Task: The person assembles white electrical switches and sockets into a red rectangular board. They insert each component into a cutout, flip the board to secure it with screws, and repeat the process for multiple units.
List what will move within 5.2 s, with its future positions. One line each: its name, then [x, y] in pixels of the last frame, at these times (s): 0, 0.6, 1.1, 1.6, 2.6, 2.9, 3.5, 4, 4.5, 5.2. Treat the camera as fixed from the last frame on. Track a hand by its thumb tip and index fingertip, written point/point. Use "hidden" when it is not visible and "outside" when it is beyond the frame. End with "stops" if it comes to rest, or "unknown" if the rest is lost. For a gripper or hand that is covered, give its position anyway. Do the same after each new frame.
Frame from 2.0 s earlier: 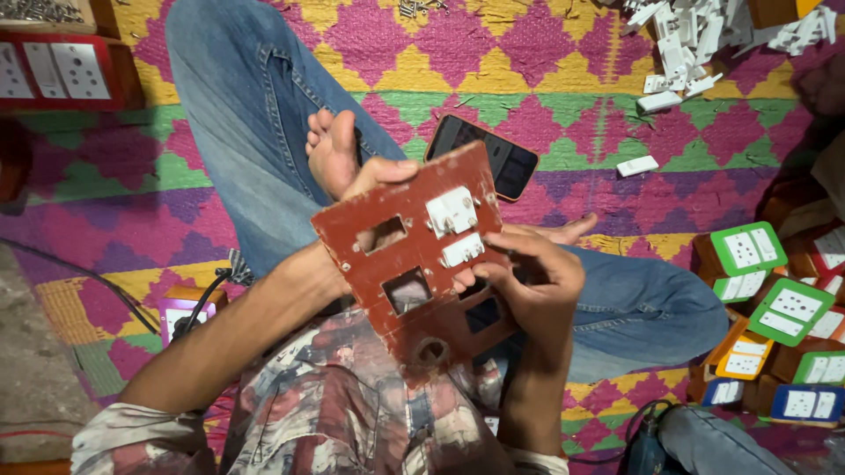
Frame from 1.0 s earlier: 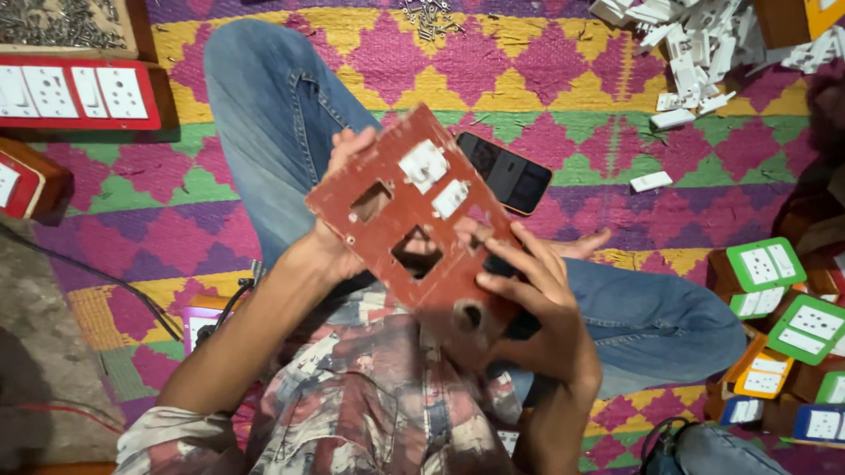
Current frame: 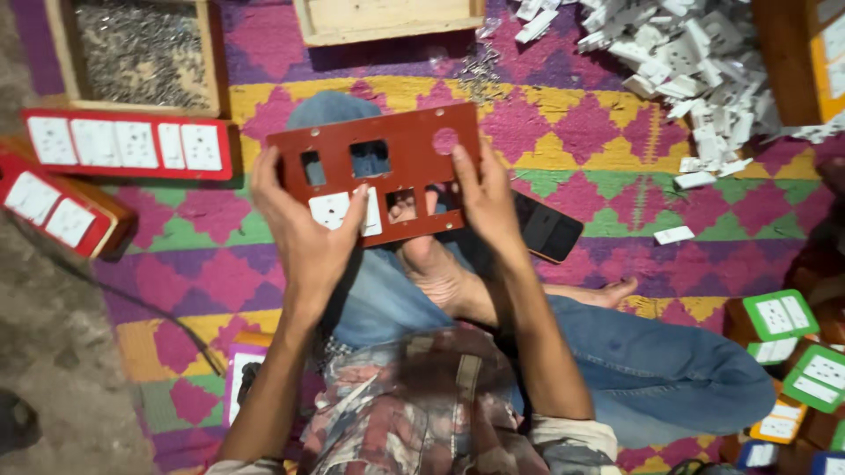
red switchboard panel: [380, 177] [382, 172] [386, 171] [384, 178] [390, 189] [387, 188] [382, 164] [382, 162] [382, 161] [396, 156]
left hand: [364, 188]/[268, 144] [375, 161]/[340, 115] [373, 160]/[339, 112] [378, 162]/[344, 116] [389, 173]/[363, 128] [387, 172]/[360, 126] [337, 147]/[320, 108] [374, 158]/[330, 108] [379, 154]/[339, 108] [392, 149]/[352, 104]
right hand: [458, 149]/[450, 138] [452, 148]/[446, 140] [492, 192]/[465, 192] [462, 217]/[452, 219] [458, 235]/[450, 250] [458, 233]/[451, 249] [471, 185]/[463, 187] [517, 163]/[494, 168] [530, 75]/[549, 60] [583, 71]/[609, 43]

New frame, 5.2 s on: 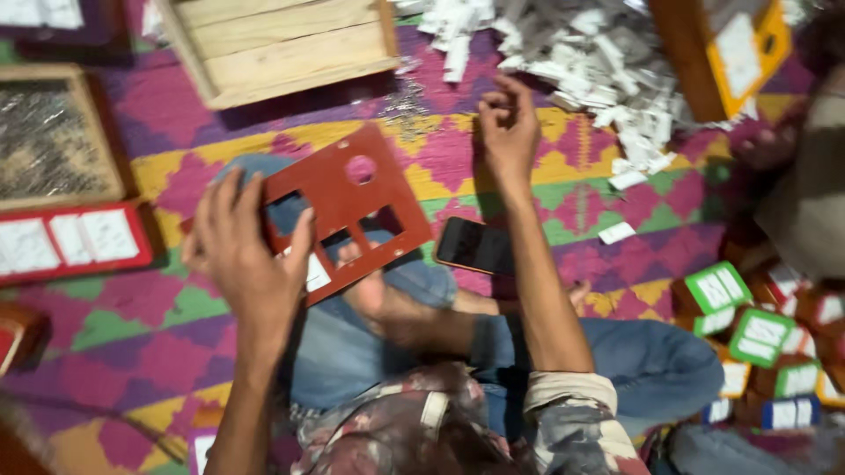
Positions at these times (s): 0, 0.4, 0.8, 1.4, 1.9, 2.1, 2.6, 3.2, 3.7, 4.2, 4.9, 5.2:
red switchboard panel: [314, 222] [332, 217] [333, 216] [325, 219] [304, 226] [293, 231] [291, 227] [286, 228] [301, 225] stops
small metal screw: hidden hidden hidden hidden hidden hidden hidden hidden hidden hidden [382, 202] [341, 233]
left hand: [308, 216]/[256, 180] [318, 214]/[266, 181] [321, 210]/[270, 174] [316, 208]/[263, 174] [301, 212]/[241, 178] [293, 213]/[233, 182] [295, 208]/[233, 181] [337, 264]/[287, 223] [350, 275]/[299, 224] [347, 274]/[301, 226] [338, 267]/[299, 228] [338, 269]/[302, 228]
right hand: [483, 102]/[500, 75] [598, 73]/[624, 50] [595, 80]/[625, 57] [587, 80]/[596, 69] [584, 85]/[592, 78] [584, 88]/[595, 83] [355, 239]/[360, 218] [347, 241]/[354, 233] [435, 134]/[436, 126] [418, 128]/[423, 122] [397, 202]/[390, 192] [354, 228]/[347, 223]

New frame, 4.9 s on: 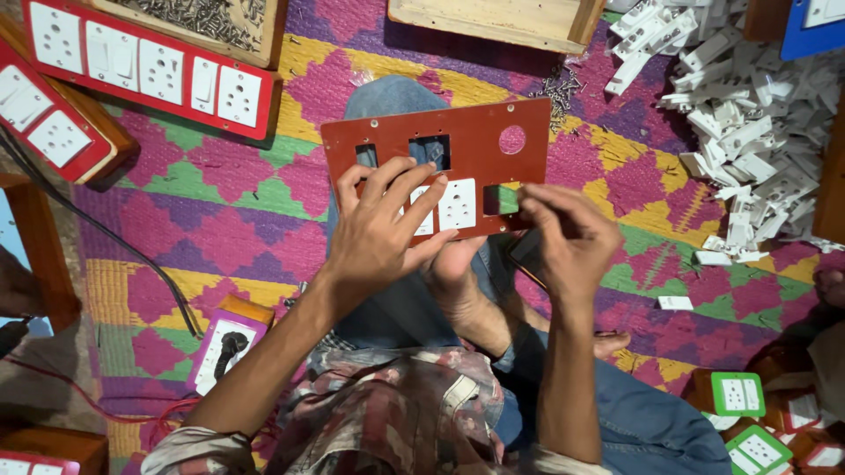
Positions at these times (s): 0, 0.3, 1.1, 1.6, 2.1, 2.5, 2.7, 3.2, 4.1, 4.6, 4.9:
red switchboard panel: [438, 173] [437, 175] [436, 172] [438, 179] [456, 125] [484, 167] [506, 203] [543, 252] [547, 273] stops
white socket: [457, 203] [455, 205] [453, 207] [454, 212] [438, 158] [465, 187] [488, 208] [523, 249] [528, 274] stops
small metal screw: [519, 193] [467, 204] [451, 188] hidden hidden hidden hidden hidden hidden hidden hidden
left hand: [451, 236]/[437, 182] [450, 237]/[441, 183] [448, 236]/[440, 185] [436, 249]/[458, 194] [435, 246]/[417, 143] [413, 203]/[486, 180] [446, 213]/[506, 208] [495, 252]/[519, 239] [504, 277]/[520, 260] stops
right hand: [532, 200]/[533, 187] [482, 205]/[479, 197] [457, 192]/[471, 187] [561, 195]/[570, 197] [579, 174]/[584, 170] [570, 161]/[575, 161] [597, 175]/[597, 177] [562, 296]/[578, 291] [569, 298]/[587, 295] stops

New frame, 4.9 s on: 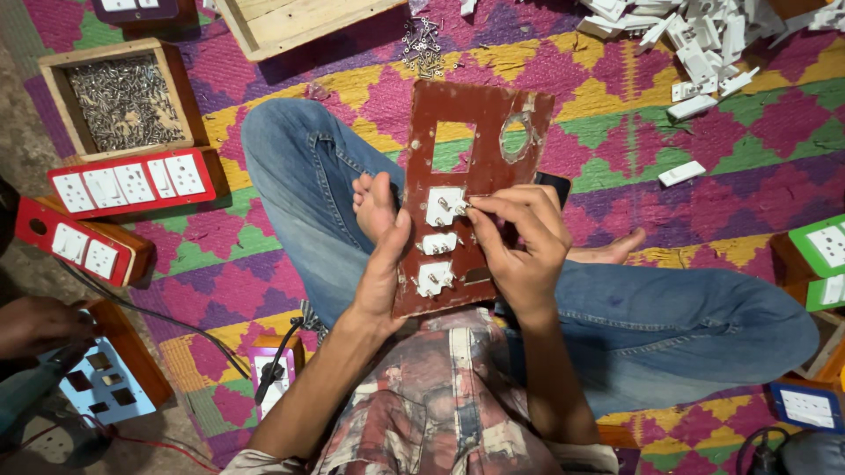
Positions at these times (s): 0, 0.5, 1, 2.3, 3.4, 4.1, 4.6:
red switchboard panel: [470, 197] [474, 196] [480, 199] [476, 198] [472, 199] [364, 150] [321, 183]
white socket: [445, 206] [448, 206] [451, 208] [446, 208] [445, 210] [384, 199] [342, 176]
left hand: [404, 213]/[443, 196] [404, 214]/[443, 196] [405, 215]/[457, 209] [402, 214]/[454, 204] [399, 216]/[451, 198] [413, 234]/[352, 189] [356, 219]/[299, 185]
right hand: [471, 209]/[480, 201] [465, 217]/[484, 210] [461, 238]/[481, 222] [457, 240]/[479, 215] [456, 239]/[482, 217] [430, 242]/[421, 207] [391, 177]/[385, 162]

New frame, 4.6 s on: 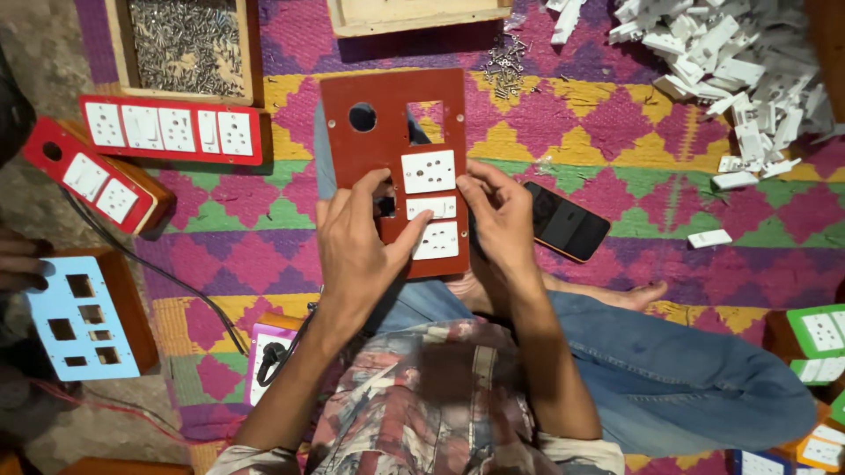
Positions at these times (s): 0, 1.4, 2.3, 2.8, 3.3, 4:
red switchboard panel: [396, 172] [366, 155] [367, 155] [363, 156] [366, 158] [371, 162]
white socket: [428, 172] [395, 154] [394, 151] [389, 152] [392, 152] [398, 150]
small metal screw: hidden hidden [427, 156] [406, 143] hidden hidden
left hand: [429, 217]/[384, 171] [410, 185]/[398, 146] [406, 182]/[396, 141] [398, 179]/[391, 139] [413, 196]/[389, 136] [322, 220]/[419, 153]
right hand: [461, 181]/[456, 164] [507, 86]/[517, 82] [440, 158]/[438, 146] [416, 156]/[408, 136] [433, 181]/[442, 140] [489, 236]/[492, 216]

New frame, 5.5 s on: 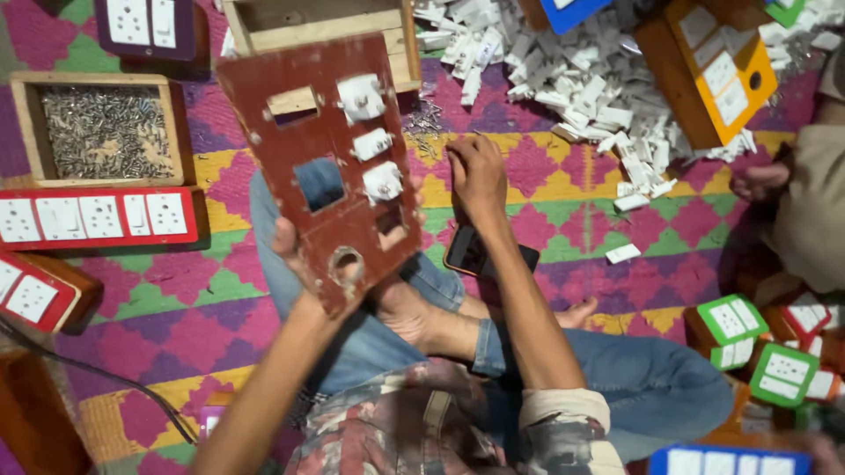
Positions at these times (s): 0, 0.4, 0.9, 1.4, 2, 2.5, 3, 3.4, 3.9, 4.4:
red switchboard panel: [330, 172] [337, 198] [355, 207] [385, 221] [389, 230] [401, 235] [398, 234] stops
white socket: [383, 182] [380, 209] [397, 223] [425, 238] [428, 248] [435, 253] stops
small metal nut: hidden hidden hidden [459, 231] [445, 247] [450, 252] [453, 253] hidden hidden hidden
left hand: [275, 223]/[385, 168] [276, 234]/[379, 186] [295, 254]/[391, 202] [322, 257]/[418, 221] [330, 264]/[383, 223] [342, 265]/[403, 224] [333, 260]/[409, 226] [320, 259]/[393, 231] stops
right hand: [454, 152]/[454, 144] [453, 153]/[458, 145] [457, 152]/[462, 146] [464, 238]/[471, 229] [449, 255]/[453, 239] [455, 255]/[460, 244] [455, 261]/[463, 249] [439, 288]/[457, 251] [438, 292]/[454, 266] [439, 288]/[456, 259]

